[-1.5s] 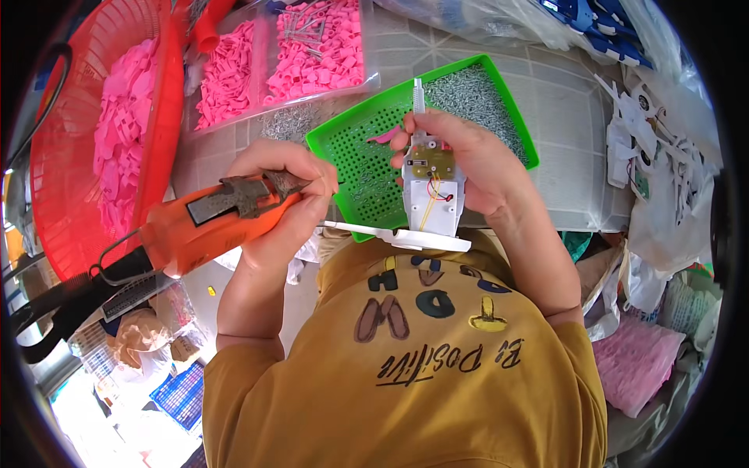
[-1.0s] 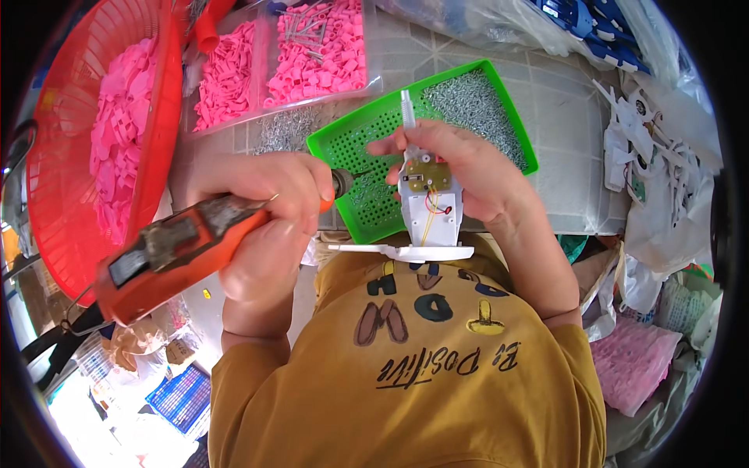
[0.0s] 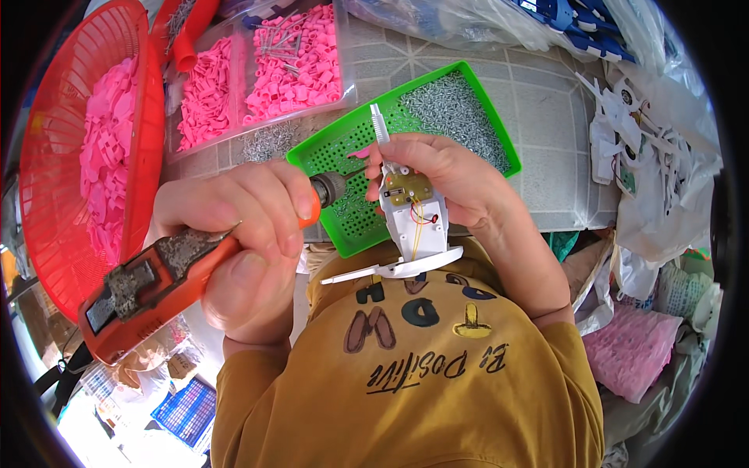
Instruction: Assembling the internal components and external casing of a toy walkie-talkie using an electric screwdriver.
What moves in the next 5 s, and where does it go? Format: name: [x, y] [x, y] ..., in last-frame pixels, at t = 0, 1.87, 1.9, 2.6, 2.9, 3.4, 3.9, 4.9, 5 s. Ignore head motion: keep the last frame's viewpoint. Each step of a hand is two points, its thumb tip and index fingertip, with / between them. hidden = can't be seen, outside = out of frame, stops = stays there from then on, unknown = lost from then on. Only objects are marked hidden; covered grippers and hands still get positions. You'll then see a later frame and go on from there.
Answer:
orange electric screwdriver: [190, 269] [199, 268] [199, 267] [202, 272] [195, 258] [216, 272] [237, 259] [243, 255] [244, 257]
left hand: [255, 273]/[220, 212] [265, 279]/[215, 214] [265, 281]/[213, 214] [266, 282]/[228, 225] [250, 283]/[207, 215] [282, 286]/[231, 224] [308, 260]/[280, 207] [311, 255]/[283, 200] [312, 265]/[267, 209]

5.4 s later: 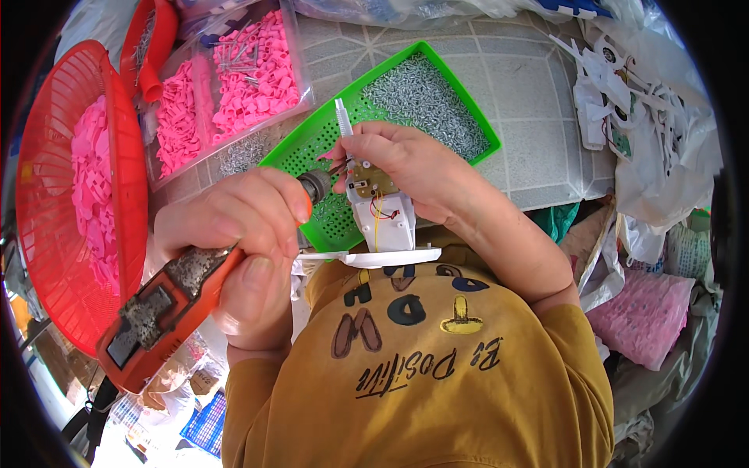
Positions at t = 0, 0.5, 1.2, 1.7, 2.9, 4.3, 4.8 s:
orange electric screwdriver: [197, 281] [195, 285] [191, 289] [185, 292] [193, 294] [196, 278] [190, 282]
left hand: [267, 275]/[226, 227] [261, 275]/[223, 225] [264, 282]/[228, 231] [259, 281]/[204, 226] [263, 285]/[223, 238] [260, 273]/[216, 220] [254, 274]/[202, 229]

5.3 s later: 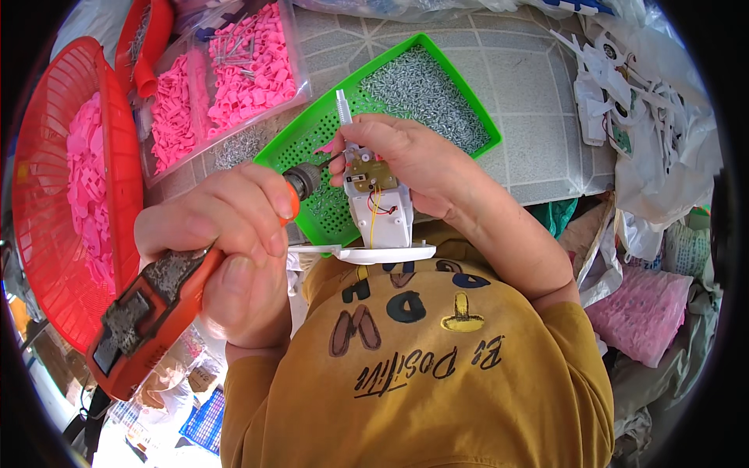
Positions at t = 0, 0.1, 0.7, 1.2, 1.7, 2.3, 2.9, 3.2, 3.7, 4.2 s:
orange electric screwdriver: [179, 284] [180, 282] [181, 288] [171, 286] [168, 281] [165, 281] [164, 278] [162, 279] [160, 283] [188, 296]
left hand: [249, 280]/[193, 231] [250, 276]/[195, 227] [249, 280]/[192, 231] [238, 273]/[183, 229] [235, 278]/[180, 228] [230, 269]/[172, 227] [221, 270]/[165, 223] [217, 274]/[163, 224] [220, 281]/[164, 231] [265, 281]/[218, 243]
right hand: [344, 129]/[331, 150] [346, 127]/[331, 150] [350, 130]/[335, 149] [338, 140]/[334, 171] [341, 135]/[334, 167] [342, 136]/[334, 167] [339, 137]/[336, 167] [338, 139]/[335, 168] [340, 138]/[332, 170] [348, 134]/[330, 155]

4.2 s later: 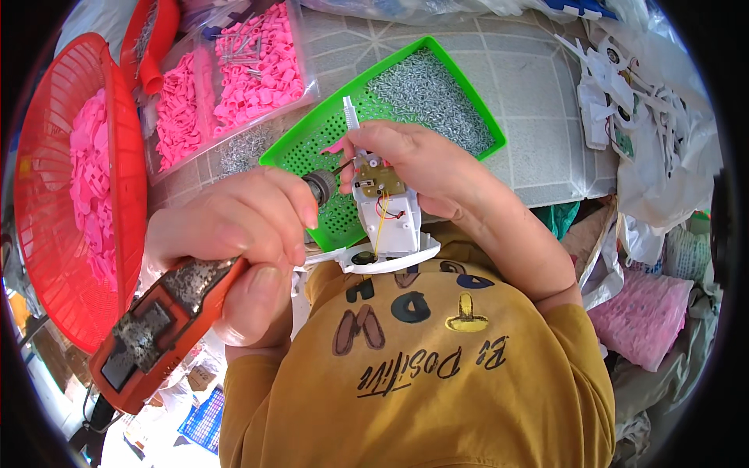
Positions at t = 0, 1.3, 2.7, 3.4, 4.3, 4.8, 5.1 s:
orange electric screwdriver: [193, 292] [149, 250] [162, 308] [162, 308] [113, 254] [163, 263] [172, 252]
left hand: [273, 278]/[227, 238] [200, 196]/[228, 123] [345, 95]/[337, 102] [345, 98]/[338, 104] [152, 286]/[119, 181] [242, 260]/[204, 202] [268, 249]/[223, 189]
right hand: [354, 134]/[335, 155] [360, 116]/[339, 149] [351, 113]/[334, 140] [350, 118]/[339, 138] [343, 127]/[334, 141] stops

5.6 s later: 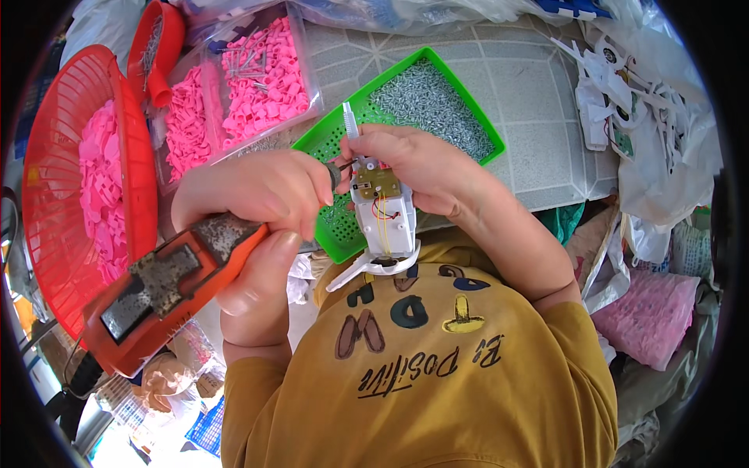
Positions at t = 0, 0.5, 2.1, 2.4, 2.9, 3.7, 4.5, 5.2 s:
orange electric screwdriver: [201, 267] [190, 260] [199, 321] stops
white walkie-talkie body with circuit board: [382, 199] [381, 192] [464, 130] [463, 122] [454, 127] [444, 125] [444, 130] [434, 128]
white walkie-talkie cover with speaker: [379, 263] [377, 260] [470, 209] [471, 210] [457, 207] [431, 202] [419, 223] [406, 203]
pink plastic side button: hidden hidden [346, 62] [417, 97] [415, 111] [415, 94] [406, 108] [396, 108]
left hand: [293, 244]/[267, 197] [291, 242]/[248, 191] [339, 66]/[342, 33] [405, 94]/[418, 70] [406, 104]/[419, 87] [416, 100]/[414, 91] [404, 93]/[407, 79] [398, 95]/[404, 69]
right hand: [347, 140]/[341, 155] [354, 129]/[344, 149] [494, 63]/[432, 62] [509, 41]/[425, 67] [497, 40]/[415, 71] [481, 41]/[419, 63] [469, 61]/[408, 73] [482, 60]/[393, 81]

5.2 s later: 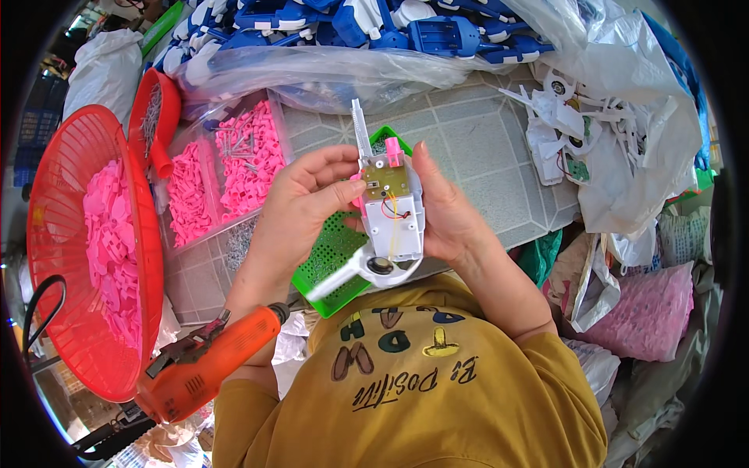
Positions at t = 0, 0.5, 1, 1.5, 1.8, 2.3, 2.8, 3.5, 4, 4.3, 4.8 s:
white walkie-talkie body with circuit board: [392, 201] [396, 198] [400, 197] [430, 133] [428, 133] [419, 150] [395, 150] [390, 163] [400, 174] [412, 172] [446, 164]
white walkie-talkie cover with speaker: [374, 266] [362, 251] [365, 252] [368, 161] [365, 162] [372, 163] [368, 167] [370, 158] [383, 167] [410, 163] [461, 168]
pink plastic side button: [358, 191] [363, 190] [383, 147] [406, 99] [406, 97] [395, 128] hidden hidden hidden hidden [442, 137]
left hand: [358, 181]/[362, 156] [361, 180]/[357, 157] [363, 176]/[362, 160] [388, 212]/[369, 133] [397, 201]/[373, 141] [381, 187]/[365, 131] [372, 188]/[365, 140] [374, 200]/[364, 148] [392, 212]/[373, 150] [403, 212]/[389, 144] [421, 224]/[408, 196]
right hand: [426, 137]/[357, 164] [422, 139]/[361, 168] [426, 142]/[368, 169] [462, 91]/[395, 94] [436, 104]/[412, 89] [407, 143]/[403, 106] [382, 153]/[380, 123] [375, 160]/[383, 126] [380, 183]/[390, 134] [400, 161]/[392, 137] [488, 125]/[446, 107]

